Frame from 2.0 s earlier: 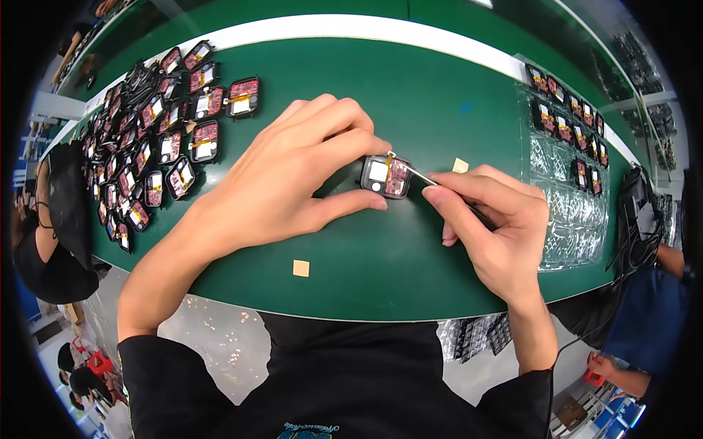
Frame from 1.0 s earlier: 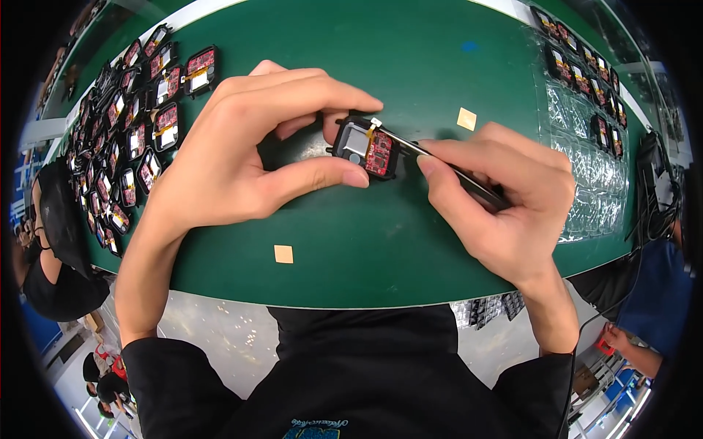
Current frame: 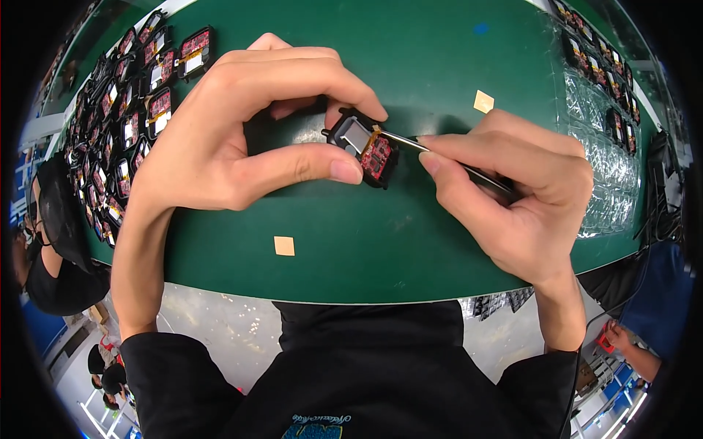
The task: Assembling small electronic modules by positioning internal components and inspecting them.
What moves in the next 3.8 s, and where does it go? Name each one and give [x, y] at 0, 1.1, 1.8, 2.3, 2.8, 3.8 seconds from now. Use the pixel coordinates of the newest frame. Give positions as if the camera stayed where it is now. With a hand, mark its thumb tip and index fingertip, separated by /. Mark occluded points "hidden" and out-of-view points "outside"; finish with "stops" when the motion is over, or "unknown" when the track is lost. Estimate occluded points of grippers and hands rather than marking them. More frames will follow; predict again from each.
metal tweezers: [453, 165] [448, 171] [424, 140] [635, 142] [650, 130] [450, 143]
black module with red circuit board: [364, 147] [361, 149] [381, 138] [616, 119] [615, 125] [615, 125]
black module with red circuit board: [194, 53] [194, 53] [194, 53] [198, 49] [365, 101] [362, 126]
left hand: [339, 209]/[362, 117] [337, 198]/[359, 123] [353, 187]/[369, 110] [199, 74]/[177, 45] [334, 132]/[369, 59] [342, 175]/[366, 95]
right hand: [441, 163]/[430, 144] [439, 166]/[430, 148] [386, 177]/[395, 116] [614, 137]/[629, 126] [645, 133]/[637, 113] [435, 139]/[432, 129]

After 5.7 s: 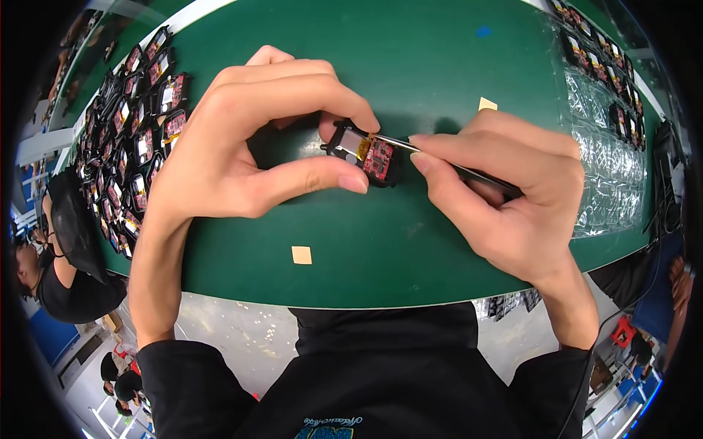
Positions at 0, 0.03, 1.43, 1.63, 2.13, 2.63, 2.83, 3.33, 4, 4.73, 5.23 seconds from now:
metal tweezers: [448, 165] [449, 164] [608, 123] [599, 128] [534, 86] [472, 87] [455, 115] [462, 134] [451, 158] [429, 151] [446, 160]
black module with red circuit board: [364, 153] [364, 153] [589, 108] [596, 113] [602, 107] stops
black module with red circuit board: hidden hidden [139, 25] [132, 28] [373, 127] [349, 131] [350, 128] [364, 172] [368, 154] [366, 149] [358, 158]
left hand: [344, 206]/[355, 126] [343, 205]/[355, 125] [148, 27]/[147, 17] [135, 38]/[137, 25] [361, 148]/[401, 110] [331, 172]/[359, 85] [333, 168]/[354, 104] [343, 206]/[368, 131] [346, 202]/[369, 121] [345, 196]/[359, 118] [334, 213]/[353, 123]
right hand: [436, 161]/[423, 144] [437, 160]/[425, 144] [589, 110]/[603, 108] [580, 120]/[592, 104] [493, 88]/[486, 65] [469, 101]/[448, 79] [455, 124]/[445, 109] [451, 137]/[444, 123] [437, 155]/[436, 148] [440, 158]/[427, 135] [441, 163]/[428, 144]

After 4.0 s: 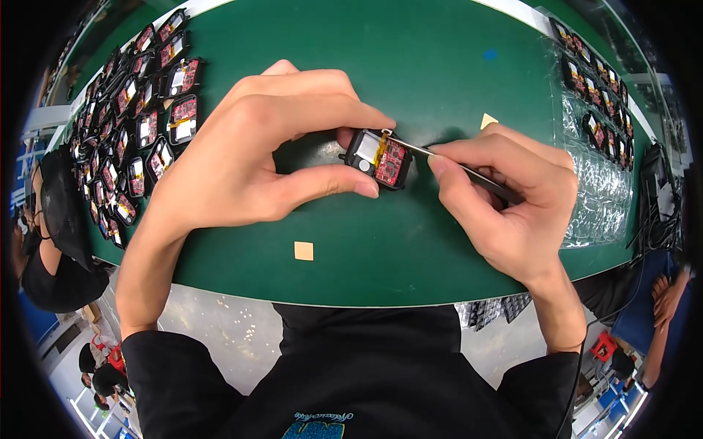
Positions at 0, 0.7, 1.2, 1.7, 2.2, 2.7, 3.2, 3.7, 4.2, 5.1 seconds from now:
metal tweezers: [455, 168] [435, 159] [451, 169] [448, 179] [461, 157] [426, 160] [589, 171] [617, 194] [478, 124] [452, 175]
black module with red circuit board: [379, 158] [378, 153] [369, 160] [364, 169] [371, 159] [387, 157] [568, 151] [591, 169] [608, 184] [608, 184]
black module with red circuit board: [183, 77] [183, 77] [183, 77] [183, 77] [183, 77] [183, 77] [194, 67] [397, 144] [381, 145] [374, 152]
left hand: [352, 202]/[382, 127] [352, 196]/[374, 123] [341, 212]/[367, 127] [343, 223]/[364, 139] [347, 196]/[377, 133] [336, 171]/[368, 101] [224, 76]/[191, 73] [360, 172]/[393, 118] [363, 183]/[397, 109] [362, 211]/[375, 123]
right hand: [442, 164]/[442, 157] [444, 167]/[437, 144] [445, 171]/[436, 153] [436, 178]/[427, 162] [448, 157]/[445, 142] [396, 189]/[412, 139] [555, 168]/[580, 155] [604, 176]/[607, 164] [473, 133]/[456, 110] [440, 172]/[434, 152]

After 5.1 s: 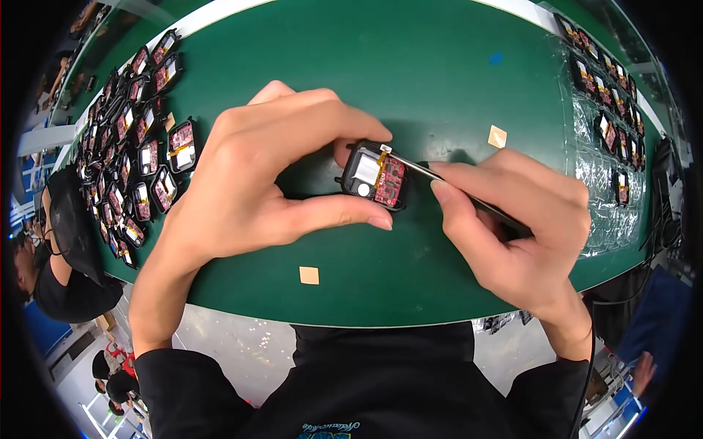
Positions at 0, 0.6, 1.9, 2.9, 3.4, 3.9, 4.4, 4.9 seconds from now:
metal tweezers: [459, 192] [441, 181] [454, 202] [439, 181] [615, 150] [489, 123] [456, 177] [452, 178]
black module with red circuit board: [375, 175] [373, 176] [370, 184] [398, 189] [598, 126] [591, 120] stops
black module with red circuit board: [182, 146] [182, 146] [182, 146] [190, 139] [194, 136] [366, 146] [371, 168] [366, 164]
left hand: [367, 231]/[377, 140] [358, 233]/[365, 139] [357, 243]/[368, 155] [296, 181]/[324, 114] [217, 158]/[213, 99] [352, 175]/[384, 104] [345, 207]/[375, 133] [344, 217]/[363, 130]
right hand: [447, 188]/[439, 168] [447, 191]/[434, 165] [447, 194]/[432, 177] [406, 209]/[437, 164] [585, 115]/[603, 116] [468, 123]/[457, 89] [443, 177]/[437, 159] [441, 175]/[433, 157]

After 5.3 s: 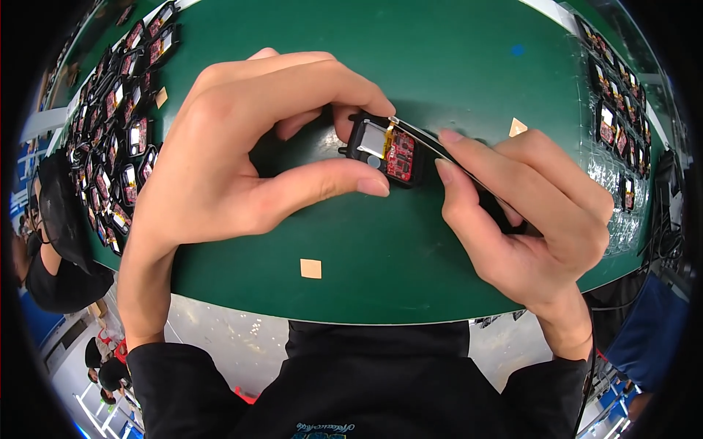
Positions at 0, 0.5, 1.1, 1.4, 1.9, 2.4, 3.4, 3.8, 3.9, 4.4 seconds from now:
metal tweezers: [456, 164] [463, 174] [462, 183] [459, 184] [459, 186] [456, 190] [614, 170] [639, 217] [645, 215] [532, 156]
black module with red circuit board: [384, 149] [372, 162] [370, 168] [365, 172] [364, 172] [364, 165] [613, 163] [631, 184] [634, 188] [645, 203]
black module with red circuit board: hidden hidden hidden hidden hidden hidden hidden hidden outside [383, 140]
left hand: [358, 206]/[370, 111] [338, 220]/[362, 117] [336, 223]/[356, 127] [342, 234]/[357, 138] [343, 232]/[355, 139] [340, 218]/[361, 133] outside outside outside [376, 174]/[399, 42]
right hand: [457, 168]/[453, 133] [454, 181]/[447, 154] [452, 183]/[439, 160] [449, 183]/[434, 164] [447, 182]/[434, 160] [444, 177]/[434, 159] [592, 171]/[613, 152] [637, 199]/[646, 197] [640, 195]/[646, 189] [516, 161]/[510, 125]

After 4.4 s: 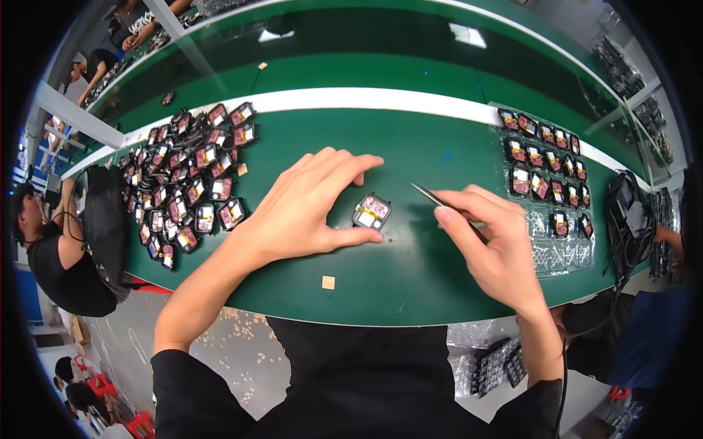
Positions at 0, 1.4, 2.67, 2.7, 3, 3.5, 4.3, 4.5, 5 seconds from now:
metal tweezers: [450, 212] [412, 225] [418, 235] [418, 236] [418, 237] [416, 237] [415, 205] [405, 229] [496, 232]
black module with red circuit board: [371, 213] [370, 222] [366, 230] [366, 230] [365, 230] [364, 230] [369, 225] [377, 226] [468, 221]
left hand: [368, 235]/[380, 161] [358, 253]/[368, 201] [352, 263]/[362, 212] [353, 263]/[364, 212] [352, 261]/[361, 213] [352, 261]/[360, 213] [354, 248]/[374, 207] [355, 249]/[384, 202] [247, 138]/[239, 121]
right hand: [440, 216]/[436, 198] [418, 229]/[409, 211] [414, 235]/[403, 223] [413, 235]/[403, 223] [413, 236]/[403, 224] [414, 237]/[402, 224] [418, 218]/[413, 204] [387, 248]/[395, 213] [468, 240]/[489, 216]

